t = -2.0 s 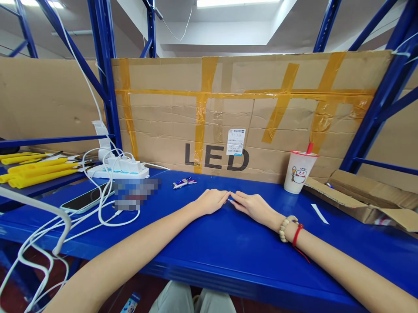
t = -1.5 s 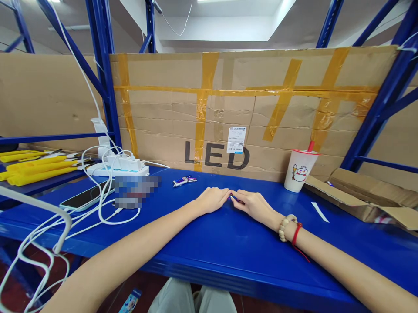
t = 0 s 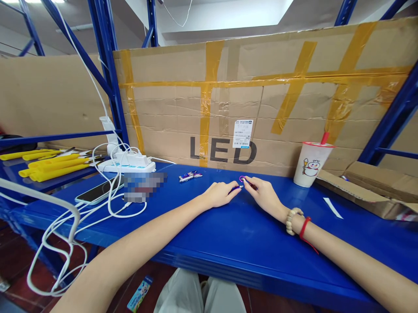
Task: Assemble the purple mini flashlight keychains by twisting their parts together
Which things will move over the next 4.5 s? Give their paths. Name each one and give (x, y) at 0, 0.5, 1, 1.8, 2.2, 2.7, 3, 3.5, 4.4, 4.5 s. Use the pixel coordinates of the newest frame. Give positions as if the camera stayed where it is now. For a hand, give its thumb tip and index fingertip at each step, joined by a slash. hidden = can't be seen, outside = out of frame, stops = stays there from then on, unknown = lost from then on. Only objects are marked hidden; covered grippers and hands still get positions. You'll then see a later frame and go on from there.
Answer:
purple mini flashlight body: (235, 189) (236, 189) (235, 189) (233, 190) (228, 182) (226, 180) (228, 181) stops
purple flashlight cap with keychain clip: (243, 179) (253, 182) (257, 186) (255, 184) (251, 182) (255, 179) hidden hidden hidden hidden
left hand: (240, 190)/(239, 188) (241, 192)/(237, 188) (240, 192)/(235, 189) (238, 190)/(228, 198) (232, 183)/(229, 180) (230, 181)/(227, 179) (232, 183)/(228, 182) (235, 184)/(232, 182) (233, 183)/(230, 183) (231, 183)/(230, 181)
right hand: (244, 183)/(241, 183) (251, 184)/(250, 185) (255, 188)/(255, 187) (255, 187)/(252, 185) (252, 184)/(250, 181) (254, 185)/(253, 179) (240, 176)/(238, 179) (233, 181)/(232, 180) (237, 178)/(235, 178) (238, 178)/(237, 179)

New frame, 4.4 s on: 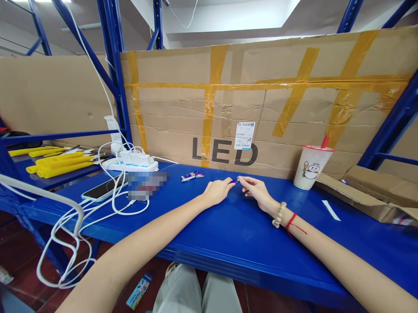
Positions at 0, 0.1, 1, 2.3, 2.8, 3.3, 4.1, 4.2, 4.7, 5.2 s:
purple mini flashlight body: (233, 182) (232, 181) (228, 185) hidden (222, 187) (222, 187) hidden hidden hidden hidden
silver mini flashlight body: (189, 178) (189, 178) (189, 178) (189, 178) (189, 178) (188, 181) (227, 179) (228, 180) (230, 184) (232, 180)
silver flashlight cap with keychain clip: (200, 176) (200, 176) (200, 176) (200, 176) hidden hidden hidden hidden hidden (235, 179)
left hand: (234, 183)/(232, 184) (233, 183)/(231, 181) (228, 185)/(230, 186) (227, 184)/(226, 182) (212, 179)/(204, 173) (202, 178)/(203, 174) (225, 176)/(227, 176) (226, 178)/(228, 178) (230, 181)/(232, 184) (233, 179)/(230, 184)
right hand: (238, 179)/(237, 178) (239, 179)/(238, 179) (241, 187)/(239, 188) (246, 188)/(252, 187) (244, 188)/(247, 186) (244, 187)/(240, 183) (233, 185)/(231, 180) (232, 185)/(230, 184) (232, 189)/(232, 187) (237, 180)/(231, 177)

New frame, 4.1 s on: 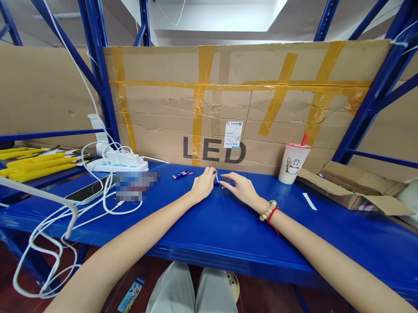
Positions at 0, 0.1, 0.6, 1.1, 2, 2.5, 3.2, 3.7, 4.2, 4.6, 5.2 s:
silver flashlight cap with keychain clip: hidden hidden hidden (224, 176) (224, 177) (223, 178) (227, 172) (234, 171) (233, 179) (234, 182) hidden
left hand: (214, 174)/(217, 174) (215, 176)/(217, 176) (219, 178)/(221, 181) (222, 177)/(219, 181) (219, 177)/(218, 183) (220, 176)/(219, 182) (224, 178)/(223, 181) (225, 179)/(223, 180) (222, 180)/(219, 179) stops
right hand: (222, 182)/(221, 177) (221, 182)/(220, 181) (221, 186)/(222, 185) (225, 177)/(220, 174) (221, 186)/(223, 191) (223, 180)/(224, 188) (229, 173)/(225, 176) (236, 172)/(233, 174) (234, 180)/(236, 185) (235, 182)/(237, 187) (227, 174)/(223, 174)

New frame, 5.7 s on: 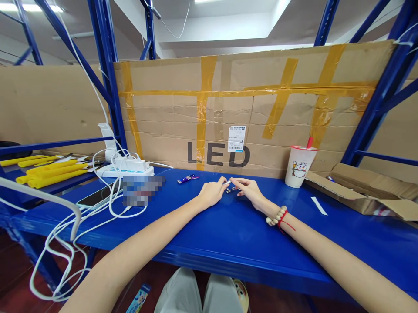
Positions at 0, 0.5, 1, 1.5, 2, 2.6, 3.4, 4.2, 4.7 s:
silver mini flashlight body: (227, 183) (226, 184) (227, 183) (227, 189) (226, 190) (224, 191) (222, 192) stops
left hand: (228, 185)/(226, 183) (228, 185)/(226, 185) (227, 186)/(226, 186) (229, 190)/(226, 189) (228, 192)/(227, 191) (223, 183)/(220, 186) (222, 191)/(218, 187) stops
right hand: (231, 180)/(229, 180) (231, 181)/(229, 181) (231, 181)/(229, 179) (233, 180)/(231, 179) (232, 188)/(230, 189) (237, 185)/(233, 186) (230, 190)/(231, 191) (238, 186)/(234, 184) (237, 189)/(232, 187)

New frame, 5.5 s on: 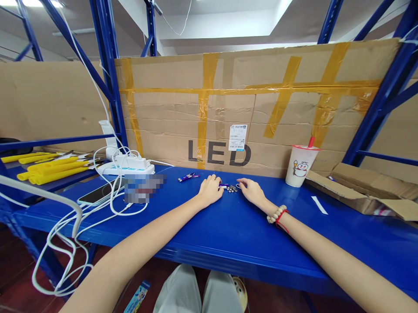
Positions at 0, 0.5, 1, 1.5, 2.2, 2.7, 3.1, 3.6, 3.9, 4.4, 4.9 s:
purple mini flashlight body: (189, 176) (189, 176) (189, 176) (198, 175) (211, 174) (227, 178) (225, 180) (226, 178) (229, 179) (225, 179) (227, 184)
purple flashlight cap with keychain clip: (195, 176) (195, 176) hidden hidden hidden hidden hidden (229, 179) (232, 180) (233, 182) (233, 187)
left hand: (221, 186)/(220, 184) (221, 187)/(220, 184) (206, 182)/(198, 176) (200, 180)/(196, 176) (208, 173)/(212, 174) (224, 180)/(228, 180) (224, 181)/(226, 180) (227, 179)/(225, 180) (227, 175)/(225, 183) (223, 177)/(222, 183) (226, 180)/(225, 186)
right hand: (242, 183)/(236, 181) (239, 186)/(232, 181) (238, 186)/(233, 183) (238, 186)/(233, 183) (236, 181)/(232, 181) (225, 190)/(224, 193) (226, 187)/(225, 191) (230, 180)/(226, 182) (231, 179)/(228, 179) (229, 183)/(225, 179) (227, 188)/(228, 192)

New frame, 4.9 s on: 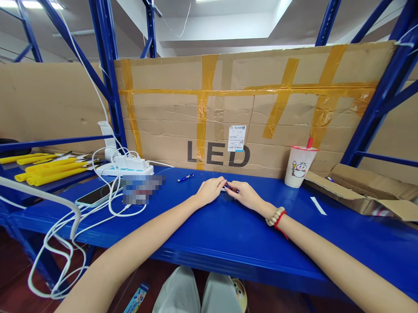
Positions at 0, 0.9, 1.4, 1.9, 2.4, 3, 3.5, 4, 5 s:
purple flashlight cap with keychain clip: (232, 188) (230, 178) (234, 175) (237, 185) hidden hidden hidden hidden hidden
right hand: (226, 189)/(227, 193) (230, 180)/(225, 180) (234, 177)/(230, 174) (235, 185)/(233, 187) (228, 180)/(227, 186) (230, 177)/(230, 186) (229, 180)/(226, 182) (231, 183)/(229, 184) (233, 186)/(233, 189)

